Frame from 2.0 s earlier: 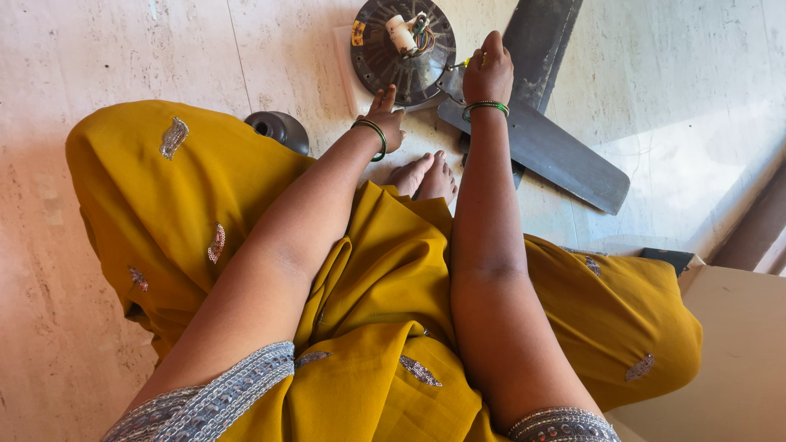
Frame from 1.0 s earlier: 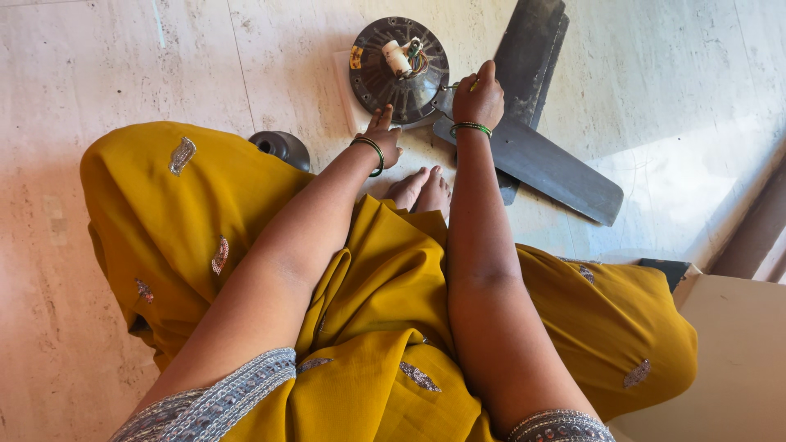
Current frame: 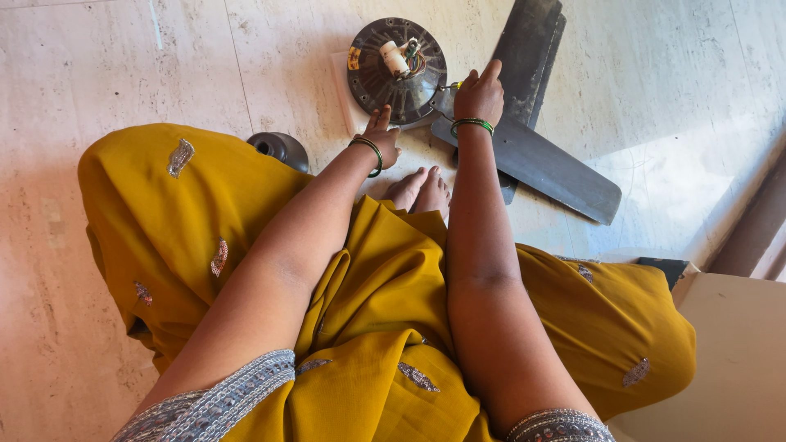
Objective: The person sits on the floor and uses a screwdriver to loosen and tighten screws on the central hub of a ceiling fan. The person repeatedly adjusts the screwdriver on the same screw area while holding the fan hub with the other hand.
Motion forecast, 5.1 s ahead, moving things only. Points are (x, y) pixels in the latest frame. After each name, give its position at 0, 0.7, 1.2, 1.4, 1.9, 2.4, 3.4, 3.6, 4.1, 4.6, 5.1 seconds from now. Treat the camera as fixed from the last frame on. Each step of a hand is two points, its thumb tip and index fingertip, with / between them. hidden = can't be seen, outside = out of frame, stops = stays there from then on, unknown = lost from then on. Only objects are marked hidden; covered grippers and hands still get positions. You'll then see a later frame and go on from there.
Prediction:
left hand: (398, 153)/(398, 129) (398, 153)/(398, 130) (397, 153)/(398, 129) (398, 152)/(397, 130) (398, 153)/(398, 130) (395, 153)/(399, 127) (393, 149)/(407, 113) stops
right hand: (473, 71)/(488, 71) (463, 69)/(488, 66) (467, 78)/(477, 68) (466, 77)/(478, 68) (468, 75)/(479, 68) (461, 71)/(480, 67) (462, 76)/(468, 70) (461, 75)/(469, 71) (462, 73)/(472, 66) (471, 79)/(482, 76) (468, 77)/(472, 76)

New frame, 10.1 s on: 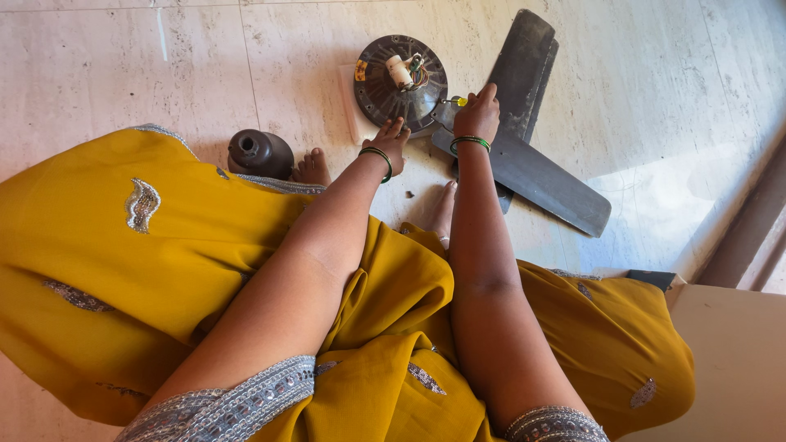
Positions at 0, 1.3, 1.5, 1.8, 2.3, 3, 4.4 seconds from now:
yellow-handled screwdriver: (462, 102) (466, 103) (465, 102) (461, 99) (463, 96) (467, 81) (475, 74)
left hand: (399, 161)/(408, 129) (398, 159)/(407, 128) (397, 159)/(408, 128) (398, 160)/(408, 128) (397, 155)/(409, 124) (408, 138)/(426, 110) (396, 149)/(420, 119)
right hand: (472, 96)/(481, 97) (481, 95)/(488, 104) (478, 96)/(486, 100) (471, 102)/(473, 92) (474, 91)/(480, 88) (473, 62)/(485, 59) (501, 58)/(498, 52)

